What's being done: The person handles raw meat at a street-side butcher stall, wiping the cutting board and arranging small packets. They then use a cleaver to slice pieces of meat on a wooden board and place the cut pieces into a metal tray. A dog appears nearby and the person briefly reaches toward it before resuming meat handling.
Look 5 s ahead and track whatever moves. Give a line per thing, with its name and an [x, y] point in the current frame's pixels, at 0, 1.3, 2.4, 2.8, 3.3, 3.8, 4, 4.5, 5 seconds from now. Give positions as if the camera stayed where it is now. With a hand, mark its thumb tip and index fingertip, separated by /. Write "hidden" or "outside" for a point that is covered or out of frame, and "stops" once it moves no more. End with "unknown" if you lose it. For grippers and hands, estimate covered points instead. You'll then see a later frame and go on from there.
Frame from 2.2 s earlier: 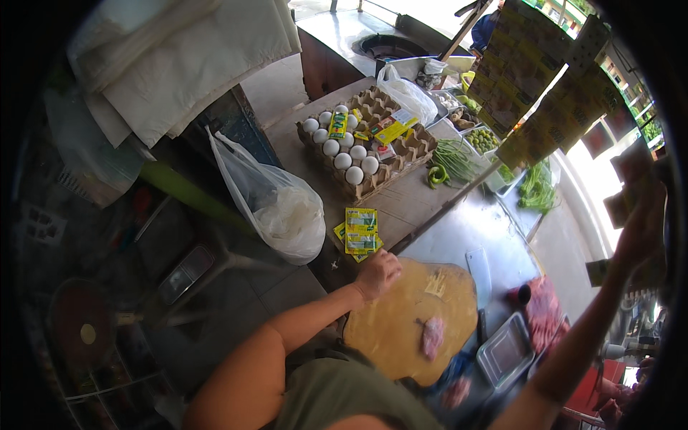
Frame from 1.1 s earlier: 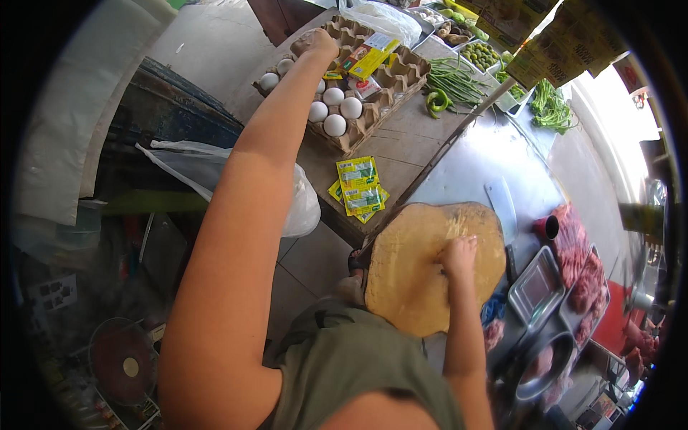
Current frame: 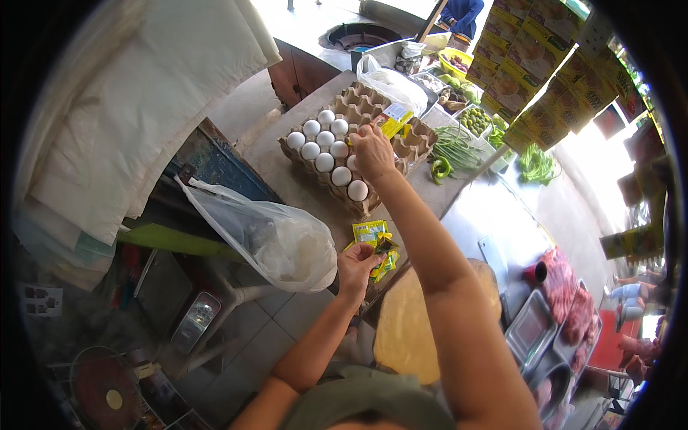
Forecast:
narrow green and yellow sachet strip: [382, 249] [369, 234] [363, 231] [363, 230] [363, 230] [364, 232] [365, 233] [354, 234] [358, 234]
red and white sachet: [382, 154] [382, 154] [382, 154] [382, 154] [382, 154] [382, 154] [382, 154] [382, 155] [417, 211]
small yellow sachet: [350, 140] [395, 236] stops
left hand: [385, 254]/[376, 251] [371, 247]/[367, 229] [374, 254]/[373, 234] [371, 255]/[373, 234] [368, 251]/[371, 234] [366, 252]/[361, 235] [366, 253]/[362, 235] [358, 253]/[350, 230] [356, 249]/[349, 226]
right hand: [361, 147]/[353, 141] [410, 194]/[406, 184] [401, 118]/[408, 105] [397, 141]/[391, 115] [409, 124]/[403, 121] [426, 127]/[420, 122] [419, 123]/[412, 117] [398, 159]/[387, 151] [422, 222]/[420, 211]

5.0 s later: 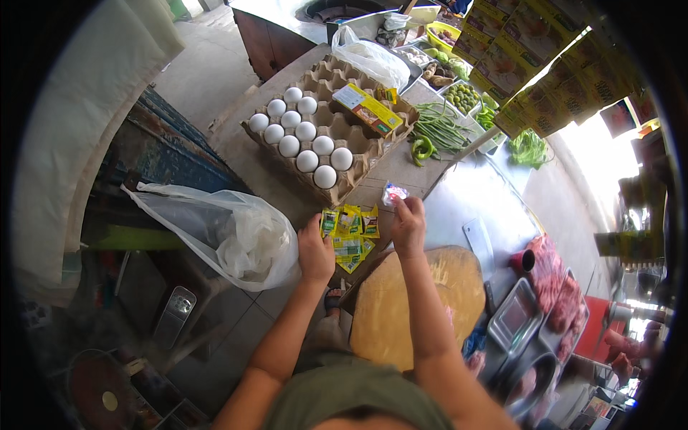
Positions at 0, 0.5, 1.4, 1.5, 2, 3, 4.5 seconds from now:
narrow green and yellow sachet strip: [329, 223] [348, 217] [349, 220] [348, 219] [358, 223] [332, 252] [326, 260]
small yellow sachet: [370, 223] [367, 217] [395, 100] stops
small yellow sachet: [349, 219] [356, 215] [352, 215] [352, 215] [360, 206] [360, 81] [360, 81]
left hand: [328, 237]/[319, 213] [351, 227]/[344, 211] [347, 230]/[342, 219] [349, 228]/[344, 217] [361, 220]/[356, 206] [332, 248]/[327, 235] [320, 256]/[315, 242]
right hand: [400, 208]/[398, 195] [371, 225]/[373, 210] [403, 105]/[414, 100] [400, 125]/[402, 124] [370, 197]/[365, 194] [401, 85]/[397, 79] [364, 241]/[363, 227]

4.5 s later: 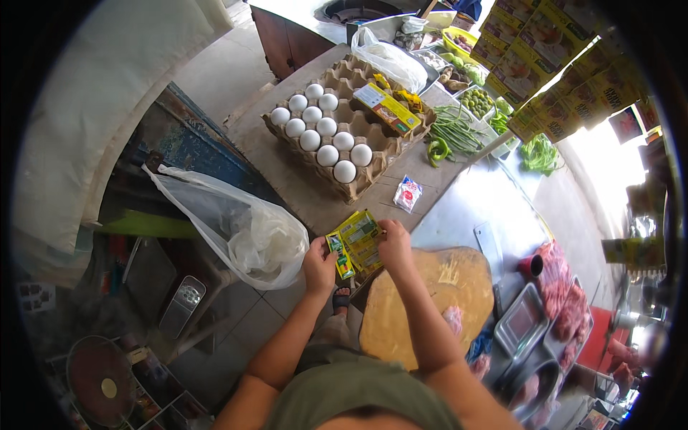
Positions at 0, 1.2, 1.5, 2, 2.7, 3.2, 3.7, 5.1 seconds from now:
narrow green and yellow sachet strip: [340, 256] [373, 251] [378, 148] [388, 100] [388, 100] [388, 100] [388, 100] hidden
red and white sachet: [407, 193] [407, 193] [407, 193] [408, 194] [382, 113] stops
bunch of wide yellow and green sachets: [362, 241] [388, 102] [396, 107] stops
left hand: [334, 252]/[330, 237] [367, 247]/[363, 227] [372, 149]/[358, 124] [379, 101]/[368, 77] [358, 261]/[355, 240] [348, 257]/[349, 237] [414, 300]/[418, 286] [437, 324]/[451, 311]
right hand: [379, 239]/[378, 225] [408, 99]/[412, 88] [431, 150]/[434, 142] [411, 191]/[411, 183] [392, 96]/[397, 83] [368, 315]/[366, 303] [447, 345]/[448, 338] [467, 394]/[468, 389]

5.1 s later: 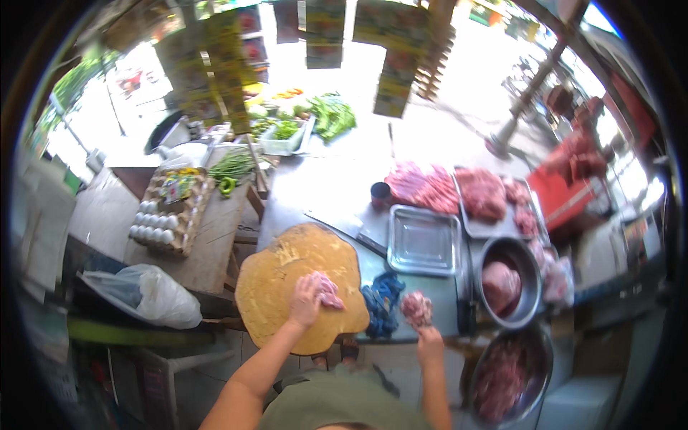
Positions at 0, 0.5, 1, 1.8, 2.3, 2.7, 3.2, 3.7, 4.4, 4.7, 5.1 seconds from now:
left hand: [320, 297]/[319, 280] [332, 307]/[332, 289] [329, 307]/[329, 292] [318, 303]/[321, 288] [318, 303]/[321, 288] [320, 305]/[323, 290] stops
right hand: [421, 335]/[418, 330] [403, 326]/[401, 322] [393, 328]/[391, 324] [382, 328]/[381, 326] [386, 336]/[386, 331] [378, 341]/[377, 335] [375, 346]/[376, 338] [326, 311]/[321, 294] [177, 399]/[136, 375] [217, 300]/[159, 257] [363, 255]/[360, 249]

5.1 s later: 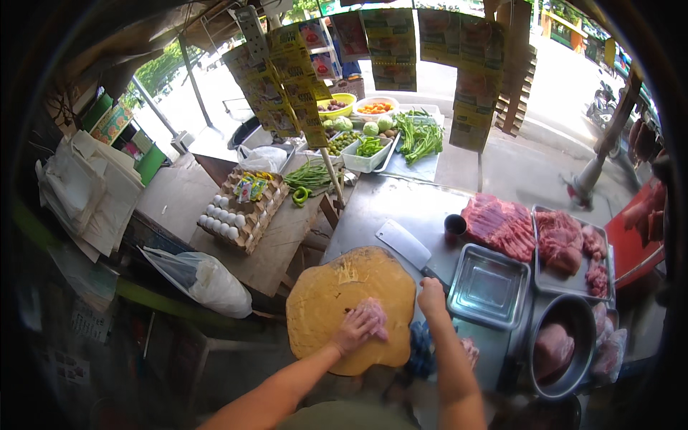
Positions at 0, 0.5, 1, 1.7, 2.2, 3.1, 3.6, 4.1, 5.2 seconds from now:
small slab of pink raw meat: [372, 318] [369, 318] [367, 316] [372, 317] [384, 305] [393, 318] [385, 316] stops
pointed knife with black handle: [515, 343] [515, 343] [515, 343] [518, 344] [492, 376] [417, 346] [409, 343] [394, 342] [372, 309]
left hand: [369, 334]/[376, 320] [362, 333]/[370, 318] [361, 331]/[368, 317] [369, 307]/[361, 293] [384, 300]/[382, 298] [390, 311]/[387, 290] [370, 308]/[370, 296] [373, 327]/[375, 320] [373, 334]/[375, 328]
right hand: [423, 290]/[422, 283] [431, 292]/[432, 285] [489, 348]/[490, 342] [500, 375]/[513, 359] [479, 391]/[479, 395] [417, 372]/[427, 353] [407, 373]/[417, 353] [399, 373]/[405, 351] [390, 345]/[384, 322]

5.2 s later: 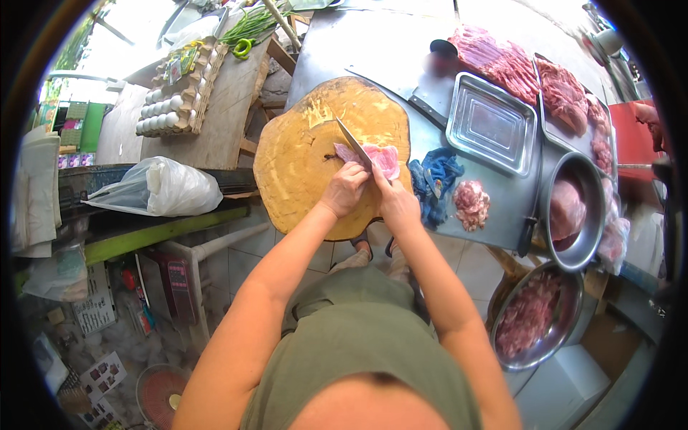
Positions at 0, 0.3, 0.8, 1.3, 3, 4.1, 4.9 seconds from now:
pointed knife with black handle: [358, 149] [367, 159] [385, 183] [355, 188] [427, 174] [362, 177] [366, 184]
thin strip of raw meat: hidden hidden [335, 154] [338, 169] [324, 177] [331, 161] [337, 184]
left hand: [364, 182]/[366, 175] [349, 157]/[343, 149] [336, 159]/[335, 156] [343, 199]/[341, 192] [251, 86]/[248, 87] [349, 177]/[346, 172] [344, 192]/[341, 187]
right hand: [388, 193]/[375, 165] [394, 203]/[385, 175] [409, 228]/[401, 200] [395, 229]/[378, 202] [437, 210]/[439, 181] [399, 215]/[383, 190] [402, 226]/[388, 202]

